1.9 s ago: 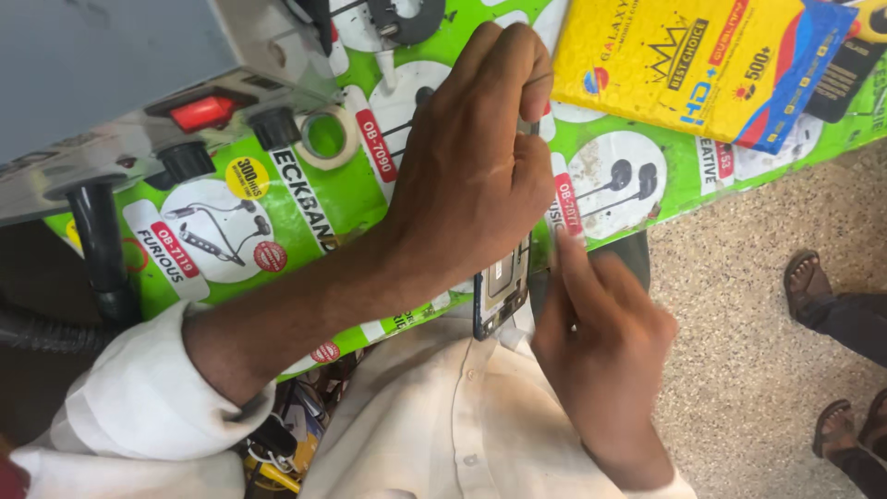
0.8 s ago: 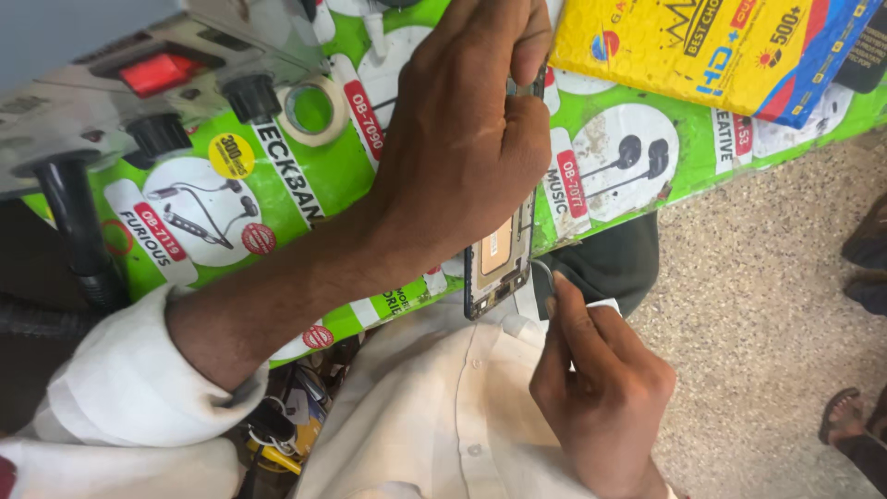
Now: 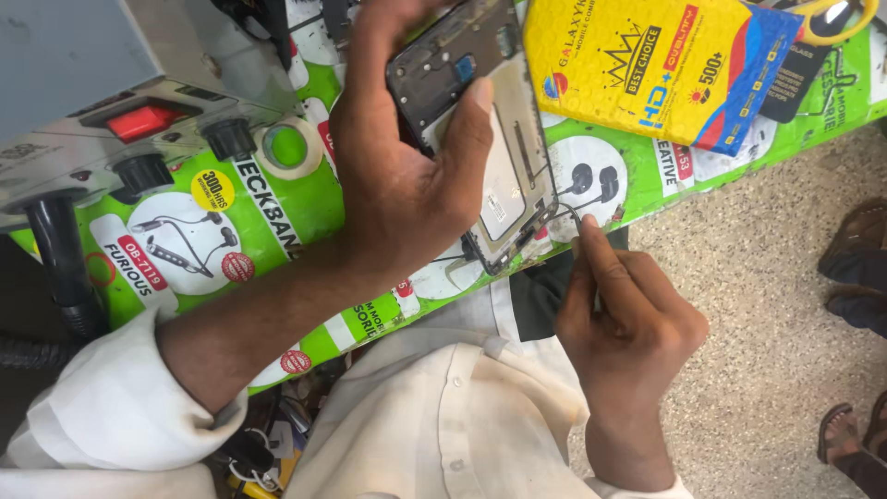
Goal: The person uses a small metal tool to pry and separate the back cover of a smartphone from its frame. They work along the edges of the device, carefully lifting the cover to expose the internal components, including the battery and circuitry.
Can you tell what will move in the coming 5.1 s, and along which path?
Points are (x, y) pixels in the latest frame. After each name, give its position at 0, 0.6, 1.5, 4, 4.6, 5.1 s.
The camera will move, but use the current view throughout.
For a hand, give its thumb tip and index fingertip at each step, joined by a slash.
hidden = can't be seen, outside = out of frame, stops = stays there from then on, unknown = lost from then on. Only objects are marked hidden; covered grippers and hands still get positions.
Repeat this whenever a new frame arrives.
opened smartphone frame: (485, 146) (453, 144) (458, 145) (481, 138) stops
curved metal tweezers: (578, 230) (572, 233) (559, 247) (547, 253) (518, 269) (530, 263)
left hand: (475, 100)/(435, 28) (433, 66)/(456, 22) (428, 46)/(462, 51) (463, 42)/(468, 27) (462, 33)/(458, 40) (458, 24)/(457, 57)
right hand: (586, 252)/(587, 218) (575, 256)/(581, 221) (560, 262)/(571, 235) (545, 268)/(551, 248) (533, 274)/(536, 256) (533, 272)/(542, 252)

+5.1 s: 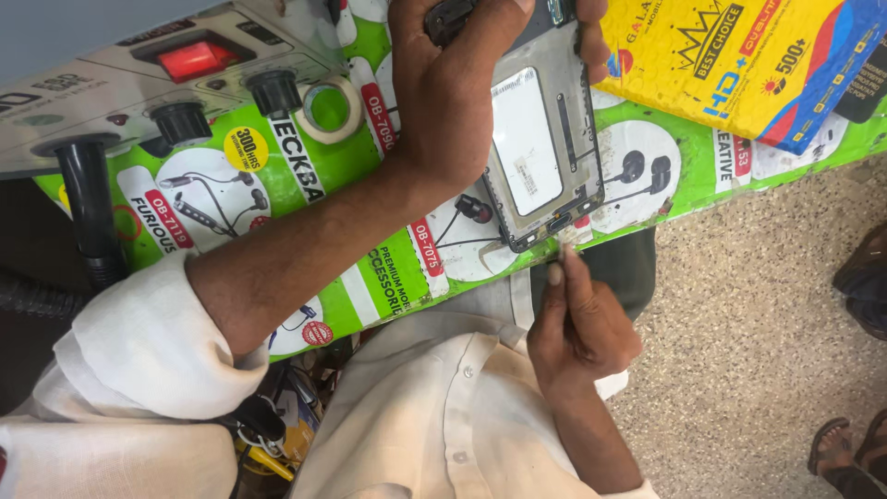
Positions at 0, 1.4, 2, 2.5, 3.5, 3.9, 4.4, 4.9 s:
left hand: outside/(516, 24) outside outside/(553, 8) (529, 4)/(551, 15) (527, 2)/(520, 18) (529, 17)/(529, 36) outside/(531, 37) outside/(514, 22)

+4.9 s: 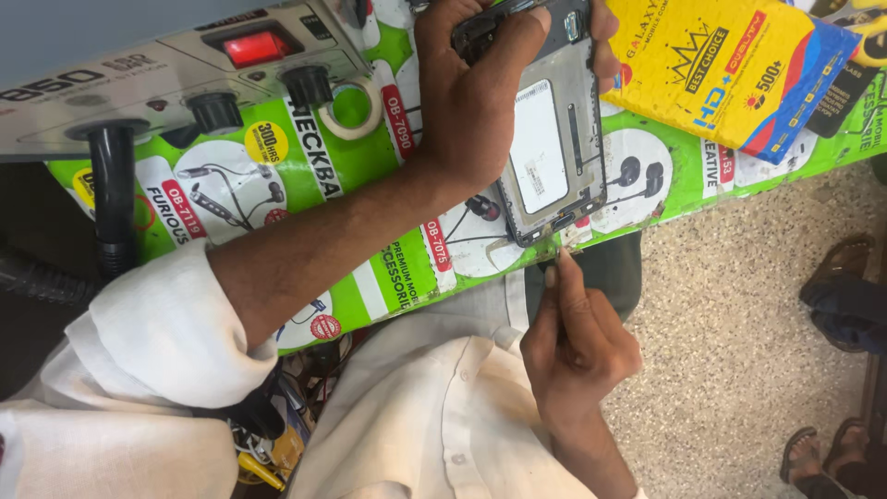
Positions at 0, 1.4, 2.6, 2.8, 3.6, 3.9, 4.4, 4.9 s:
opened smartphone frame: (541, 122) (539, 124) (543, 122) (543, 123) (546, 123) (546, 124) (570, 138) (593, 157)
left hand: (539, 8)/(517, 39) (531, 40)/(541, 42) (542, 16)/(557, 60) (544, 15)/(556, 67) (546, 20)/(563, 71) (554, 11)/(583, 62) (586, 67)/(608, 65) (594, 103)/(636, 67)

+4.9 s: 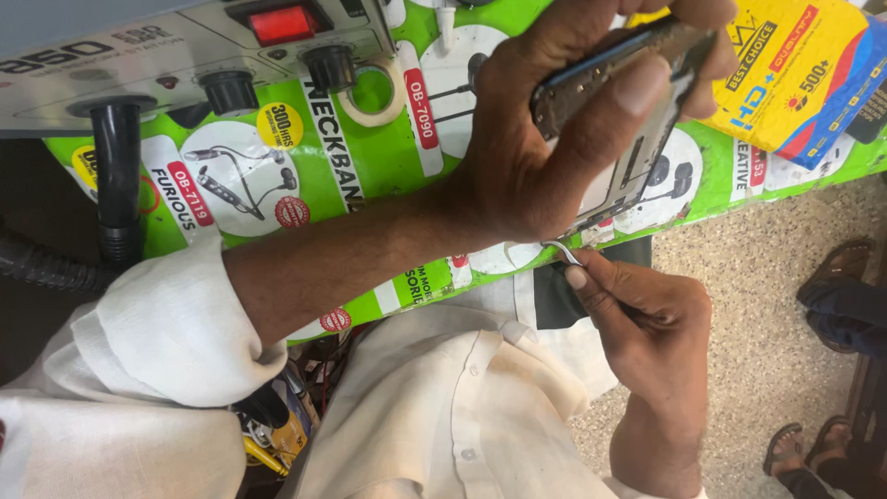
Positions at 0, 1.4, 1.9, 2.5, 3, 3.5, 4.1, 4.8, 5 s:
opened smartphone frame: (631, 152) (538, 182) (539, 206) (542, 206) (545, 208) (550, 210) (551, 204) (549, 202) (545, 200)
curved metal tweezers: (570, 258) (620, 251) (583, 271) (585, 271) (589, 253) (593, 246) (590, 238) (589, 203) (591, 139)
left hand: (639, 93)/(686, 54) (547, 54)/(563, 15) (520, 60)/(551, 31) (521, 65)/(552, 28) (540, 62)/(543, 57) (556, 64)/(561, 44) (562, 67)/(540, 57) (569, 68)/(557, 38) (563, 74)/(543, 61)
right hand: (577, 278)/(579, 257) (617, 266)/(634, 244) (583, 286)/(598, 263) (584, 288)/(598, 264) (591, 272)/(605, 246) (597, 261)/(608, 235) (594, 253)/(601, 229) (593, 221)/(598, 194) (593, 174)/(592, 145)

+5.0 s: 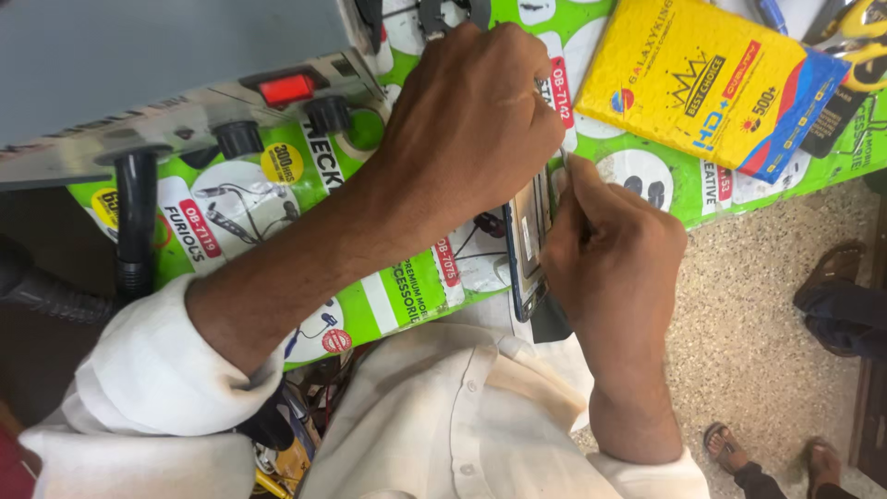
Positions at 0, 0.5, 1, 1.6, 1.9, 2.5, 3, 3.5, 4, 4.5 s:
opened smartphone frame: (527, 222) (526, 223) (517, 223) (489, 256) (563, 208) (589, 217) (596, 215) (597, 215) (587, 213) (584, 213)
curved metal tweezers: (565, 164) (564, 170) (559, 130) (617, 233) (615, 232) (616, 258) (615, 259) (612, 251) (627, 256) (607, 247)
left hand: (536, 105)/(516, 94) (539, 99)/(532, 72) (533, 94)/(534, 77) (540, 219)/(556, 132) (559, 262)/(513, 138) (552, 253)/(570, 145) (551, 224)/(571, 158) (544, 222)/(568, 152) (567, 260)/(578, 150) (564, 260)/(572, 152)
right hand: (570, 196)/(567, 169) (572, 188)/(563, 160) (563, 147)/(560, 134) (617, 247)/(627, 227) (612, 246)/(628, 230) (617, 282)/(631, 251) (623, 287)/(631, 254) (629, 271)/(632, 243) (633, 277)/(641, 249) (614, 269)/(623, 241)

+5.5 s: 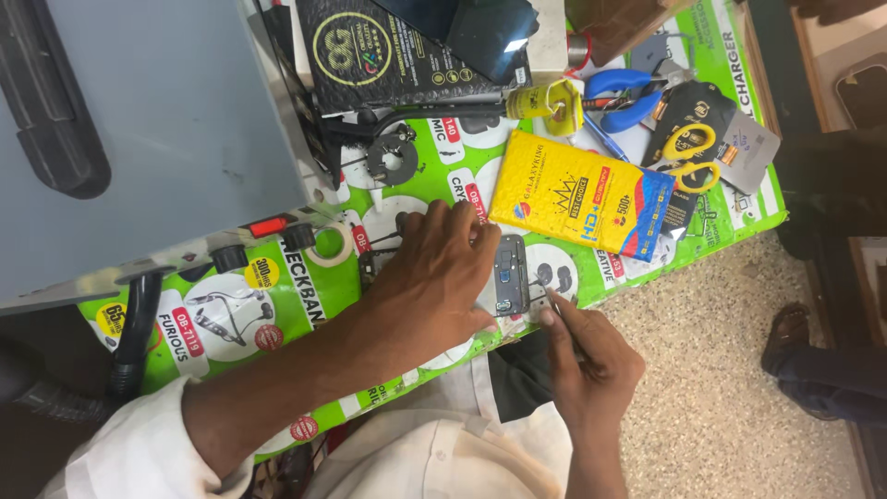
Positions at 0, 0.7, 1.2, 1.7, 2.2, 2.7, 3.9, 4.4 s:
opened smartphone frame: (499, 276) (513, 278) (514, 274) (521, 268) (517, 266) (515, 267) (508, 274) (503, 280)
curved metal tweezers: (550, 302) (550, 290) (543, 274) (536, 263) (532, 259) (527, 247) (549, 255) (544, 259)
left hand: (488, 324)/(486, 242) (507, 329)/(503, 250) (513, 327)/(511, 243) (511, 318)/(518, 238) (509, 318)/(513, 231) (511, 317)/(509, 236) (499, 325)/(495, 237) (482, 334)/(496, 241)
right hand: (549, 318)/(557, 295) (556, 305)/(562, 282) (552, 316)/(549, 277) (530, 317)/(539, 265) (529, 317)/(535, 263) (528, 295)/(523, 256) (554, 268)/(557, 254) (549, 274)/(553, 254)

